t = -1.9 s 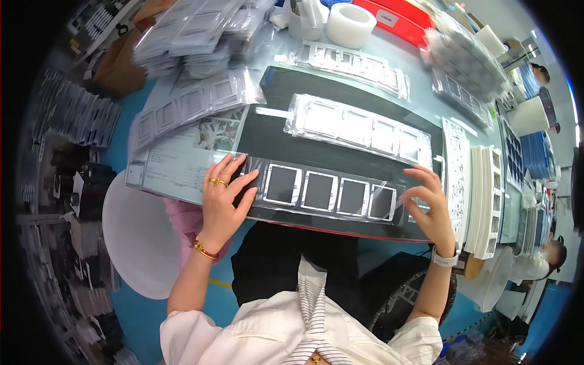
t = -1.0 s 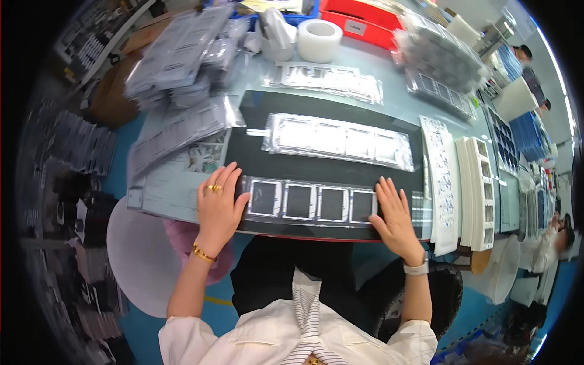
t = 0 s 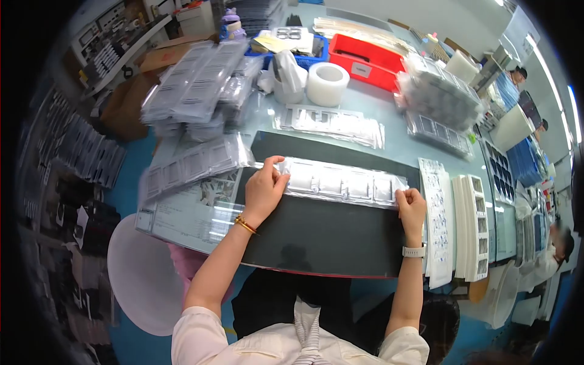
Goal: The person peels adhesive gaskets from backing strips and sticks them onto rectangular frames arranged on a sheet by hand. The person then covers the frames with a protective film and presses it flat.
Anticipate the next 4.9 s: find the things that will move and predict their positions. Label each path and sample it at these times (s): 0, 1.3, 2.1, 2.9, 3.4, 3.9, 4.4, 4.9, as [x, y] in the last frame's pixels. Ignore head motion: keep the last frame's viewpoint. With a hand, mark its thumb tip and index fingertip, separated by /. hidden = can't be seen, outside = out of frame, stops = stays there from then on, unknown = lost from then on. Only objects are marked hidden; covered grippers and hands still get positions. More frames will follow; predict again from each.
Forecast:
clear sheet of four rectangular frames: hidden [195, 166] [298, 240] [319, 243] stops
transparent protective film: hidden [195, 166] [298, 240] [322, 243] [318, 245] [325, 246] [326, 245] [320, 243]
left hand: [286, 178]/[280, 159] [216, 175]/[209, 157] [340, 267]/[345, 238] [302, 258]/[316, 237] [352, 292]/[367, 261] [373, 272]/[379, 266] [375, 268]/[379, 266] [363, 239]/[366, 241]
right hand: [397, 190]/[399, 198] [365, 242]/[365, 240] [359, 255]/[360, 250] [378, 260]/[383, 266] [377, 263]/[382, 267] [382, 271]/[384, 270] [382, 269]/[385, 269] [384, 268]/[389, 266]

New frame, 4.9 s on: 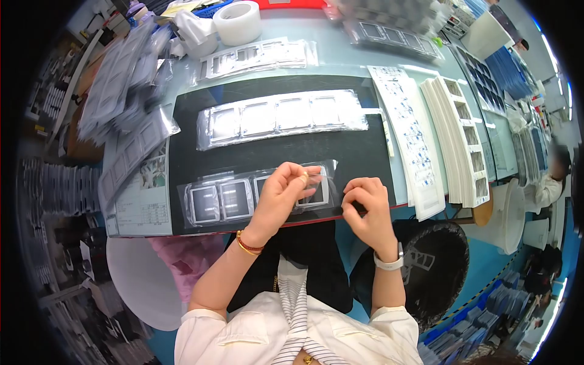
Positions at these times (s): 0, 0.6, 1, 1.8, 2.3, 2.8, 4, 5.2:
transparent protective film: [254, 192] [176, 206] [163, 209] [149, 208] [162, 203] [157, 216] [162, 211] [162, 211]
white gasket backing strip: hidden hidden [394, 134] [409, 132] [419, 134] [420, 93] [273, 276] [263, 243]
thin rectangular adhesive gasket: hidden hidden hidden hidden hidden hidden [285, 267] [313, 191]
left hand: [303, 175]/[308, 177] [122, 223]/[123, 217] [109, 232]/[109, 229] [86, 240]/[84, 225] [100, 215]/[104, 207] [155, 200]/[182, 181] [277, 256]/[282, 251] [294, 224]/[297, 212]
right hand: [344, 206]/[350, 202] [341, 178]/[348, 184] [341, 181]/[351, 187] [431, 154]/[432, 154] [452, 138]/[446, 140] [434, 195]/[434, 187] [295, 254]/[295, 248] [330, 178]/[332, 175]

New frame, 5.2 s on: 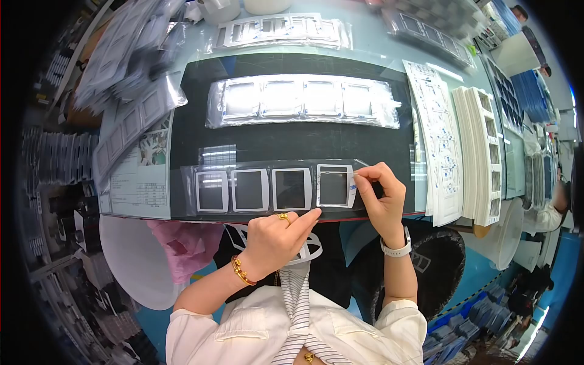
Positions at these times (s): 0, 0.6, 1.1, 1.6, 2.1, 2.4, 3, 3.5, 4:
white gasket backing strip: [278, 246] [281, 245] [286, 243] [293, 242] [306, 243] [302, 245] [295, 246] [295, 246] [310, 275]
left hand: [310, 223]/[316, 210] [309, 220]/[318, 207] [317, 221]/[325, 207] [335, 222]/[346, 209] [315, 223]/[318, 203] [316, 223]/[317, 200] [322, 202]/[317, 176] [321, 198]/[319, 176] [316, 264]/[314, 225]
right hand: [356, 178]/[359, 175] [356, 177]/[357, 175] [355, 178]/[358, 176] [356, 179]/[358, 176] [360, 175]/[361, 171] [357, 172]/[358, 169] [355, 171]/[357, 168] [358, 181]/[354, 165] [323, 257]/[312, 239]

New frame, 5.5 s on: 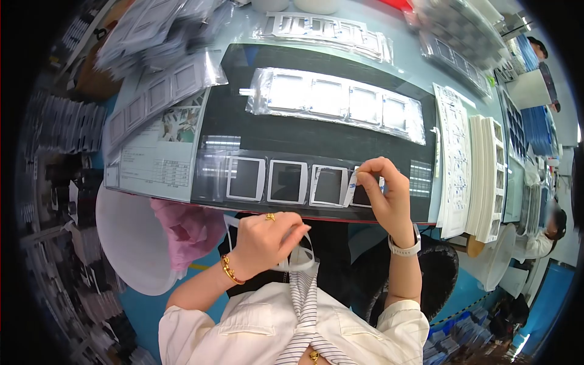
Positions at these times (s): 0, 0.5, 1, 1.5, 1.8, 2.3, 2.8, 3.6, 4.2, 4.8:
white gasket backing strip: [278, 248] [273, 241] [273, 239] [274, 239] [276, 238] [285, 241] [290, 248] [293, 235] [275, 221] [319, 276]
left hand: [305, 228]/[300, 224] [305, 220]/[308, 211] [303, 219]/[308, 209] [303, 217]/[309, 207] [306, 218]/[311, 208] [329, 223]/[336, 212] [321, 223]/[321, 204] [316, 197]/[313, 176] [326, 186]/[332, 168] [330, 256]/[334, 221]
right hand: [360, 175]/[361, 174] [352, 179]/[356, 178] [352, 179]/[354, 177] [352, 179]/[355, 177] [352, 178]/[356, 177] [353, 178]/[356, 176] [354, 174]/[356, 171] [353, 171]/[354, 170] [359, 187]/[352, 172] [333, 249]/[334, 234]

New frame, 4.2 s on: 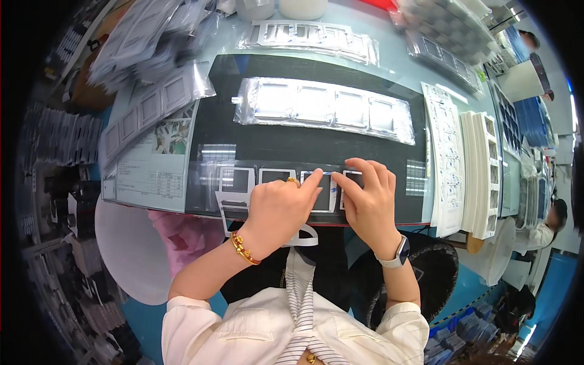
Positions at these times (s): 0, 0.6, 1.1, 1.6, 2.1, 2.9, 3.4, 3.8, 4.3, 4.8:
white gasket backing strip: [266, 228] [311, 280] [288, 277] [271, 274] [263, 262] [242, 251] [243, 249] [244, 249] [246, 250] [249, 251]
thin rectangular adhesive gasket: hidden hidden hidden hidden [278, 221] [274, 194] stops
left hand: [315, 191]/[320, 174] [321, 261]/[323, 226] [289, 261]/[294, 254] [279, 260]/[282, 253] [257, 233]/[254, 240] [256, 223]/[255, 215] stops
right hand: [348, 191]/[340, 176] [325, 253]/[324, 239] [308, 255]/[306, 248] [291, 255]/[291, 248] [302, 209]/[297, 205] [299, 176]/[299, 173] stops

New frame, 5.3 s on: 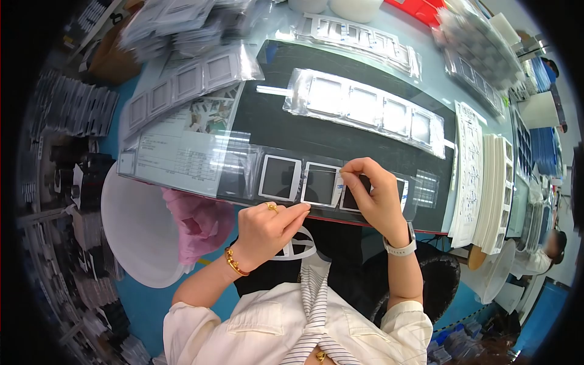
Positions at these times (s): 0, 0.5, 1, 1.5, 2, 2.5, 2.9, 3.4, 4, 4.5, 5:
white gasket backing strip: [289, 245] [305, 248] [297, 252] [295, 236] [294, 227] [296, 227] [298, 251] [309, 271] [287, 255] [272, 242] [266, 230]
thin rectangular adhesive gasket: hidden hidden hidden hidden hidden hidden hidden hidden hidden [274, 243] [286, 181]
left hand: [301, 213]/[307, 206] [320, 218]/[326, 208] [313, 217]/[315, 205] [303, 196]/[304, 179] [301, 179]/[307, 164] [315, 178]/[325, 167] [332, 239]/[343, 224] [319, 261]/[317, 229] [289, 248]/[292, 242] [266, 229]/[283, 233] [252, 216]/[251, 215]
right hand: [344, 177]/[346, 173] [345, 177]/[347, 173] [346, 173]/[348, 168] [344, 170]/[346, 167] [348, 174]/[346, 165] [370, 182]/[363, 168] [419, 187]/[422, 184] [325, 251]/[320, 233] [299, 247]/[296, 238] [289, 252]/[285, 246] [311, 167]/[315, 164]

